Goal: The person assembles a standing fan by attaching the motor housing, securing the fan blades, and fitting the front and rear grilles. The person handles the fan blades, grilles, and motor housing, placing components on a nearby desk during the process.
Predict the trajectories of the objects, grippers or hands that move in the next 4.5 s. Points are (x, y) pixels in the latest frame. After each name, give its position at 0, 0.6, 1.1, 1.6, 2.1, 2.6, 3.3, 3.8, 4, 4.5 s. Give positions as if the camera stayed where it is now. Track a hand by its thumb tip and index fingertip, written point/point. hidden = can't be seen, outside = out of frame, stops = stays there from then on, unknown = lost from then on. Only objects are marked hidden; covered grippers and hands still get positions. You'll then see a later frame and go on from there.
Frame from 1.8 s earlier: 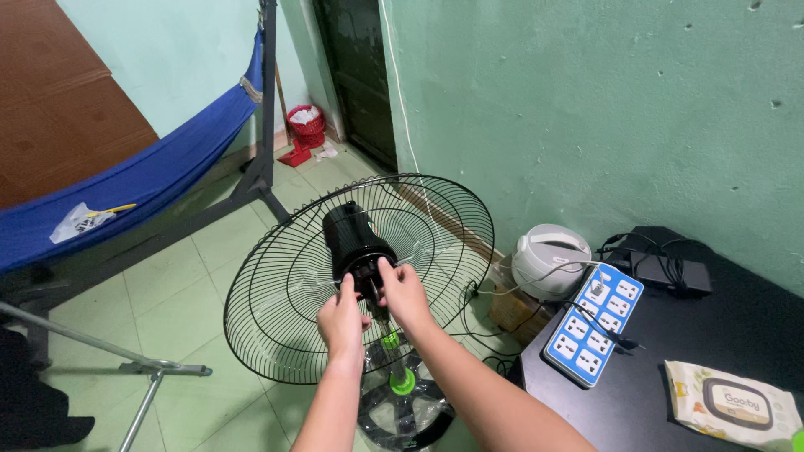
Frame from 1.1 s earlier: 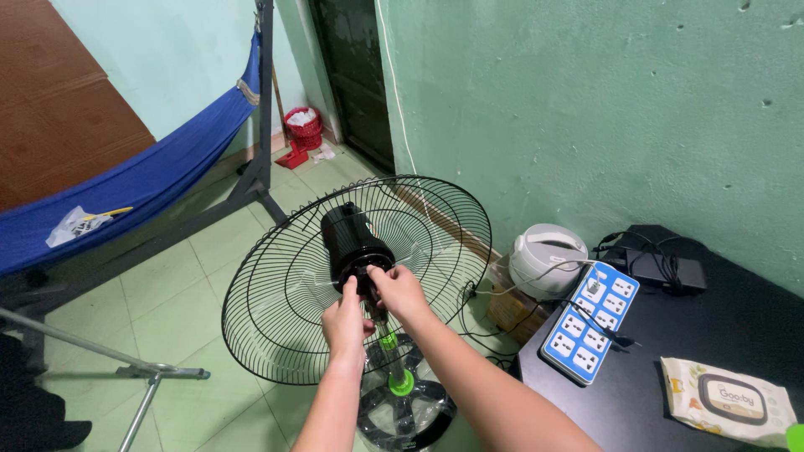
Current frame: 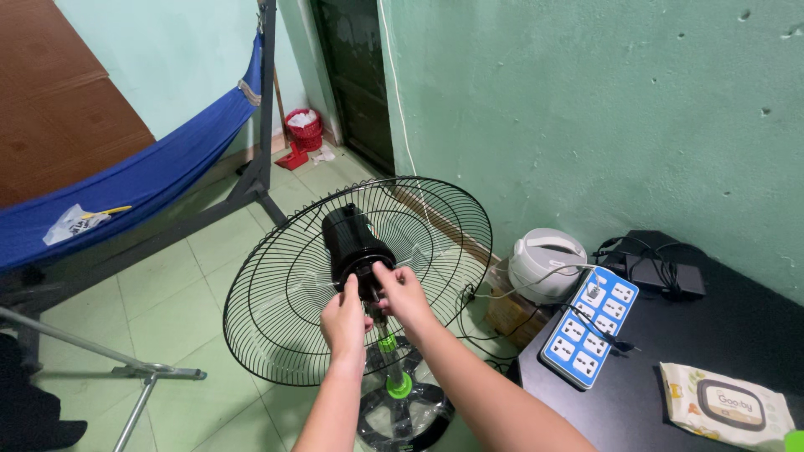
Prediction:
black plastic lock nut: (366, 279) (367, 283) (368, 280) (365, 283) (368, 281) (369, 281) (364, 282) (366, 288) (366, 296) (383, 310)
left hand: (350, 277)/(364, 297) (351, 282)/(364, 304) (355, 291)/(367, 295) (351, 290)/(366, 295) (349, 280)/(365, 297) (352, 286)/(362, 291) (349, 280)/(365, 299) (350, 289)/(364, 301) (347, 294)/(364, 292) (371, 310)/(391, 317)
right hand: (379, 266)/(386, 280) (369, 267)/(391, 277) (383, 265)/(379, 291) (373, 267)/(382, 286) (383, 266)/(380, 285) (381, 261)/(384, 280) (369, 268)/(380, 283) (373, 266)/(380, 280) (371, 274)/(379, 290) (377, 291)/(388, 303)

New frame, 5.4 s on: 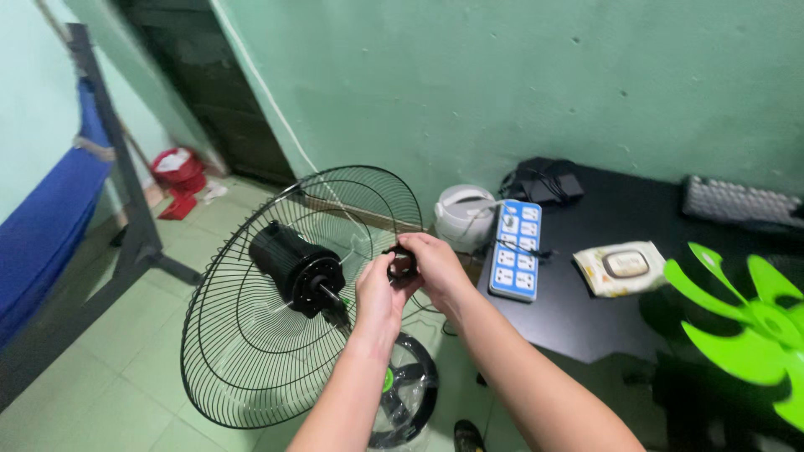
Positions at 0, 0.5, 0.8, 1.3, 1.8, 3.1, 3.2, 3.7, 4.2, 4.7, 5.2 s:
black plastic lock nut: (401, 265) (492, 300) (618, 295) (747, 328) (752, 351) (741, 338) hidden hidden hidden hidden hidden
black wire rear fan grille: (308, 289) (308, 289) (308, 289) (308, 289) (308, 289) (308, 289) (308, 289) (308, 289) (308, 289) (308, 289) (311, 270)
left hand: (387, 256)/(397, 253) (475, 277)/(486, 280) (585, 275)/(599, 281) (722, 310)/(727, 317) (721, 330)/(725, 336) (292, 257)/(297, 246) (266, 274)/(277, 263) (264, 298)/(271, 295) (286, 295)/(288, 293) (293, 331)/(295, 347) (304, 371)/(320, 382)
right hand: (407, 239)/(397, 238) (500, 281)/(497, 270) (618, 282)/(613, 270) (742, 318)/(737, 310) (754, 360)/(750, 348) (373, 201)/(361, 210) (337, 222)/(332, 236) (322, 256)/(328, 259) (339, 236)/(345, 237) (372, 252)/(377, 259) (414, 246)/(430, 246)

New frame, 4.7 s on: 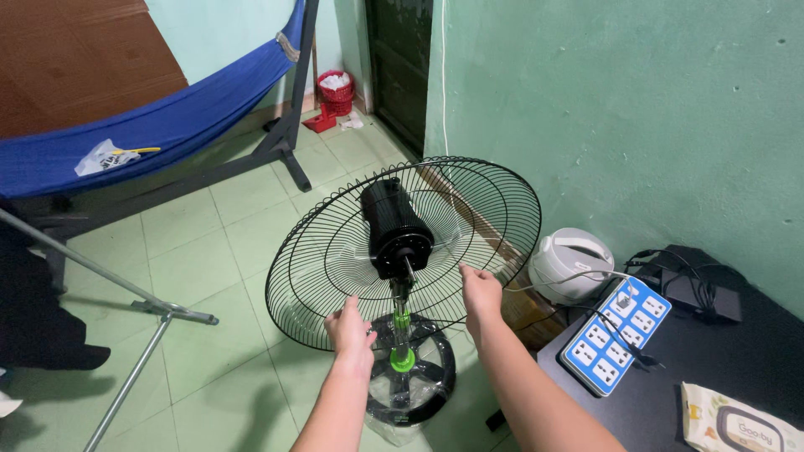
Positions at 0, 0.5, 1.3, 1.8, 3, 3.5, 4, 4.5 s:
black wire rear fan grille: (402, 255) (400, 254) (402, 261) (407, 263) (414, 259) (415, 258) (416, 264) (409, 278)
left hand: (354, 297)/(348, 310) (344, 334)/(351, 350) (319, 333)/(324, 326) (318, 334)/(319, 321) (336, 348)/(337, 329) (340, 351)/(341, 331) (341, 353)/(339, 331) (333, 364)/(331, 343)
right hand: (462, 265)/(463, 274) (506, 282)/(522, 289) (517, 262)/(509, 274) (519, 268)/(511, 279) (472, 235)/(492, 246) (472, 232)/(499, 243) (507, 240)/(544, 246) (538, 249)/(548, 271)

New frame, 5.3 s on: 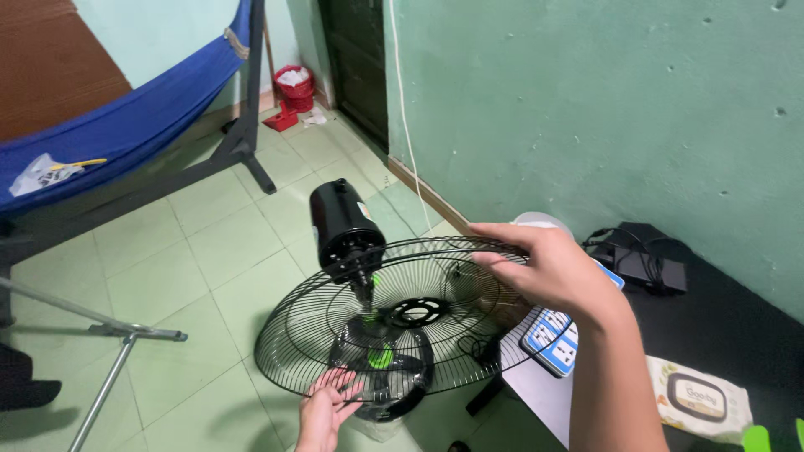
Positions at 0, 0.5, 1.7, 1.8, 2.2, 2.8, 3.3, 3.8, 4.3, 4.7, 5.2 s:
black wire rear fan grille: (415, 311) (473, 322) outside outside outside outside outside outside outside outside outside
green fan blade: (760, 439) (760, 439) (760, 439) (760, 439) (760, 439) (760, 439) (760, 439) (760, 439) (760, 439) outside outside
left hand: (336, 396)/(340, 369) (352, 356)/(366, 345) (577, 413)/(586, 440) (608, 432)/outside outside outside outside outside outside outside outside
right hand: (486, 261)/(474, 230) (598, 244)/(594, 229) outside outside outside outside outside outside outside outside outside

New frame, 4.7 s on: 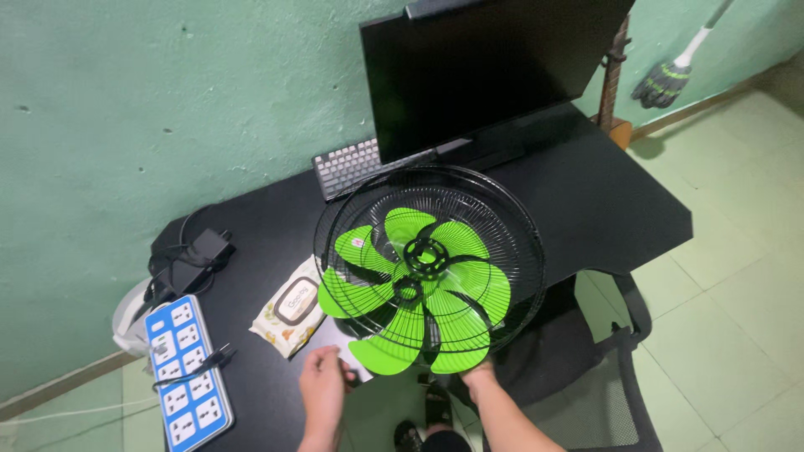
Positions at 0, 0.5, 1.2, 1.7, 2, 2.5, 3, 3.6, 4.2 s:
black wire rear fan grille: (426, 257) (428, 253) (427, 253) (424, 251) (426, 254) (435, 258) (491, 227) (604, 191) (600, 192)
green fan blade: (413, 280) (427, 276) (425, 269) stops
black front fan grille with thick rim: (431, 260) (432, 254) (430, 241) stops
left hand: (334, 350)/(338, 351) (338, 281)/(323, 273) (379, 236)/(347, 214) (383, 243)/(356, 216) (325, 245)/(311, 239) (321, 235)/(314, 225) (393, 167)/(389, 160) (515, 142)/(508, 135) (519, 167)/(509, 155)
right hand: (454, 342)/(457, 336) (548, 250)/(541, 259) (490, 225)/(497, 197) (484, 222)/(487, 203) (489, 225)/(486, 209) (492, 202)/(491, 172) (552, 145)/(554, 134) (605, 146)/(619, 117) (558, 198)/(562, 177)

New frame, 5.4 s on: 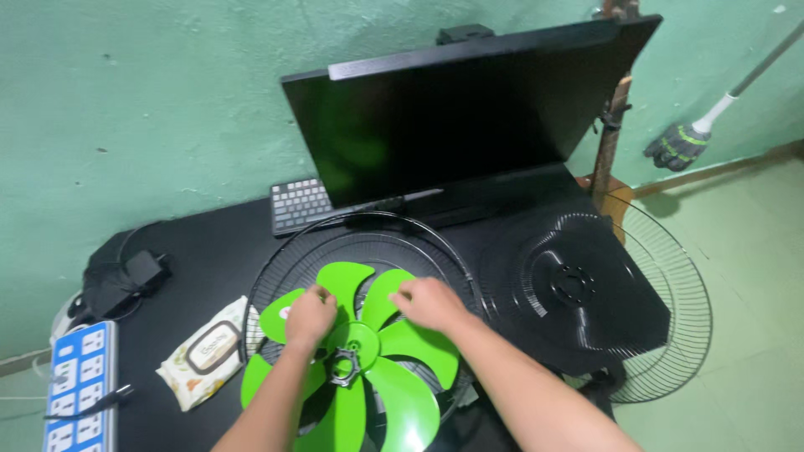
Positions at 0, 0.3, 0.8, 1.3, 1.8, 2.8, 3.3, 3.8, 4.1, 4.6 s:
black plastic lock nut: (343, 367) (343, 367) (338, 365) (346, 344) (283, 350) (225, 420) stops
pack of wet wipes: (209, 353) (209, 353) (209, 353) (209, 353) (209, 353) (209, 353) (214, 351) (213, 322) (183, 292) (149, 294)
left hand: (331, 297)/(325, 296) (349, 329)/(335, 322) (338, 333)/(326, 321) (341, 316)/(334, 310) (284, 331)/(290, 326) (236, 403)/(230, 402) (210, 372)/(225, 383) (196, 346)/(208, 345) (160, 314)/(169, 316) (143, 319)/(152, 316)
right hand: (392, 297)/(402, 298) (364, 324)/(378, 320) (347, 367)/(361, 355) (362, 330)/(371, 326) (294, 339)/(306, 330) (230, 346)/(242, 330) (214, 318)/(237, 317) (215, 312)/(238, 313) (218, 312)/(240, 310) (238, 305)/(259, 305)

